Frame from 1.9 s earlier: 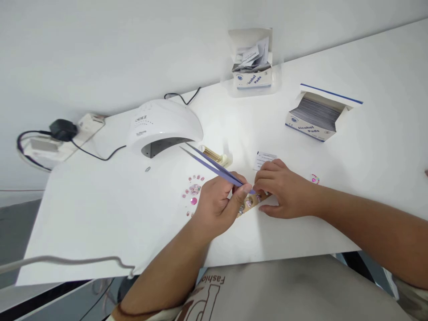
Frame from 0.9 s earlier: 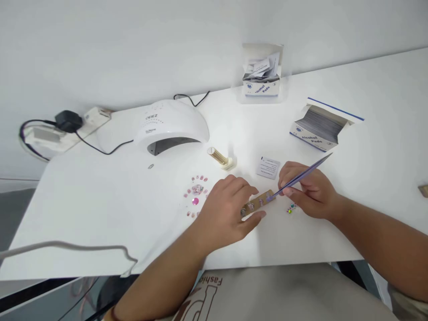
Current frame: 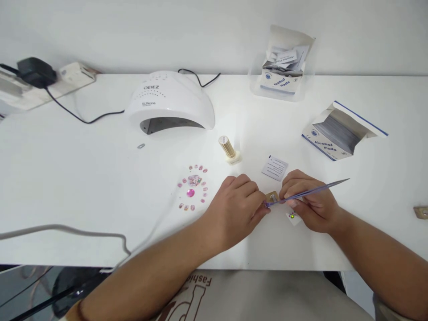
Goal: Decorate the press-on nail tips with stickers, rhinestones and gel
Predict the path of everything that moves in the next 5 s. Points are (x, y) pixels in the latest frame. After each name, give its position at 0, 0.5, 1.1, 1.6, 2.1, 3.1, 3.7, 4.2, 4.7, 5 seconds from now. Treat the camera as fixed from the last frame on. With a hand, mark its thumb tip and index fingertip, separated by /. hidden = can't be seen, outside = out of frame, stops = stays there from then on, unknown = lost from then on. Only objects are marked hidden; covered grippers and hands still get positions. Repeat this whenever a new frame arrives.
purple tweezers: (306, 192) (309, 193) (335, 176) (337, 176) (314, 194) (77, 201) (79, 210) hidden (126, 283) (135, 279)
clear sticker sheet with pink designs: (194, 180) (194, 180) (194, 180) (194, 180) (194, 180) (196, 179) (188, 194) (225, 226) (242, 234) (249, 235)
left hand: (267, 205)/(261, 208) (268, 205)/(261, 208) (267, 211)/(261, 207) (185, 189)/(182, 179) (141, 204)/(132, 189) (88, 192)/(101, 174) (97, 199)/(109, 187) unknown
right hand: (286, 202)/(284, 205) (287, 203)/(285, 208) (312, 190)/(308, 195) (320, 187)/(319, 189) (299, 211)/(289, 197) (197, 193)/(204, 166) (198, 182)/(199, 188) (241, 212)/(240, 214) (263, 224)/(245, 221) (263, 230)/(247, 231)

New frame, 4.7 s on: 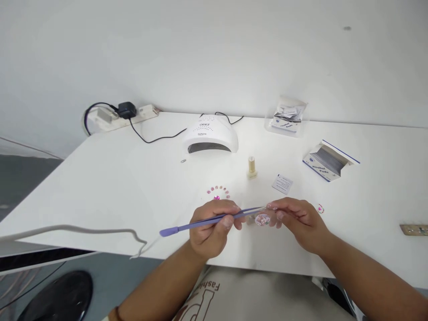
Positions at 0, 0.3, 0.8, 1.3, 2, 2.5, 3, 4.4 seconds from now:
purple tweezers: (213, 221) (218, 219) (219, 223) (220, 220) (220, 219) (264, 202) (288, 210) (387, 218)
clear sticker sheet with pink designs: (263, 218) (269, 215) (269, 216) (268, 212) (268, 218) hidden hidden (239, 205)
left hand: (229, 218)/(240, 211) (234, 217)/(246, 211) (235, 224)/(247, 213) (236, 220)/(248, 213) (235, 222)/(247, 215) (262, 210)/(250, 226) (278, 218)/(273, 225) (236, 207)/(241, 212)
right hand: (277, 211)/(265, 211) (278, 213)/(268, 213) (274, 217)/(271, 217) (274, 218)/(270, 214) (275, 217)/(270, 217) (274, 241)/(271, 248) (285, 226)/(276, 231) (392, 215)/(424, 213)

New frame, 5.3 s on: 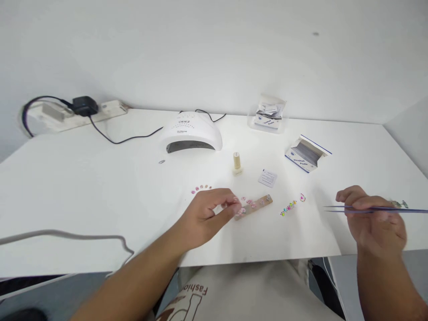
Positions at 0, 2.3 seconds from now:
clear sticker sheet with pink designs: (242, 206) (254, 207)
left hand: (238, 204)/(236, 215) (246, 210)/(260, 203)

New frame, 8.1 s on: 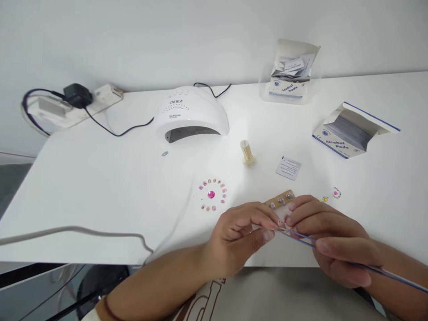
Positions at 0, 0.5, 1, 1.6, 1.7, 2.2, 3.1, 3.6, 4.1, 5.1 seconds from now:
purple tweezers: hidden (354, 256) (353, 244) (352, 236) (352, 235) (350, 236) (369, 206) (341, 199) (309, 199) (305, 193)
clear sticker sheet with pink designs: (284, 228) (283, 228) (282, 229) (281, 234) (281, 235) (278, 230) (220, 195) (216, 199) (216, 195) (216, 195)
left hand: (271, 232)/(280, 236) (273, 233)/(282, 238) (274, 234)/(282, 238) (273, 234)/(284, 236) (273, 234)/(282, 234) (276, 233)/(276, 212) (217, 193)/(194, 174) (219, 209)/(216, 192) (265, 219)/(261, 210) (263, 214)/(262, 211)

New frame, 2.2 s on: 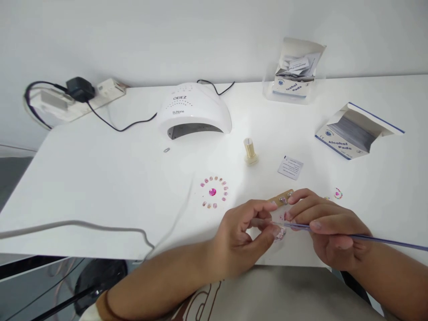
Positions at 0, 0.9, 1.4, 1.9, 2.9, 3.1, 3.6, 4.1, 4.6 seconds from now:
purple tweezers: (353, 235) (374, 206) (344, 199) (312, 199) (307, 192) (307, 193) (309, 194) (310, 196) (312, 196)
clear sticker sheet with pink designs: (279, 229) (221, 192) stops
left hand: (278, 231)/(278, 210) (219, 190)/(197, 170) (220, 206)/(218, 189) (266, 217)/(262, 209) (264, 213)/(263, 210) stops
right hand: (343, 247)/(311, 231) (355, 208)/(341, 209) (319, 199)/(319, 199) (299, 199)/(296, 201) (294, 195)/(289, 195) (294, 194)/(290, 196) (295, 195)/(291, 197) stops

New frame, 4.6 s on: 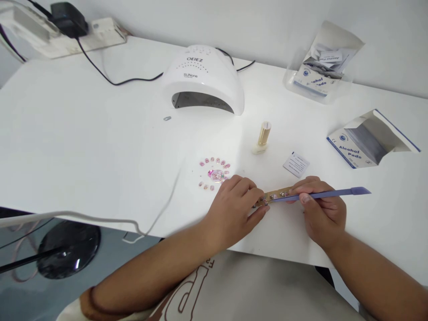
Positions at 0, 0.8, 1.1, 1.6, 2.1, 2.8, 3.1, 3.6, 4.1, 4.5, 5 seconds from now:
purple tweezers: (320, 195) (319, 195) (320, 195) (324, 194) (356, 187) (360, 188) (360, 187) (361, 187) (358, 187) (355, 186) (351, 186)
left hand: (264, 204)/(263, 201) (261, 209)/(264, 205) (260, 208)/(265, 207) (260, 208)/(264, 207) (262, 208)/(266, 206) (264, 203)/(270, 204) (262, 203)/(269, 206) (262, 204)/(270, 205) (265, 207)/(263, 209) (218, 185)/(214, 170) (221, 185)/(209, 170)
right hand: (300, 195)/(297, 195) (300, 195)/(295, 196) (299, 195)/(295, 196) (303, 194)/(300, 194) (333, 185)/(333, 185) (336, 183)/(337, 184) (336, 183)/(337, 185) (336, 184)/(337, 184) (335, 182)/(335, 184) stops

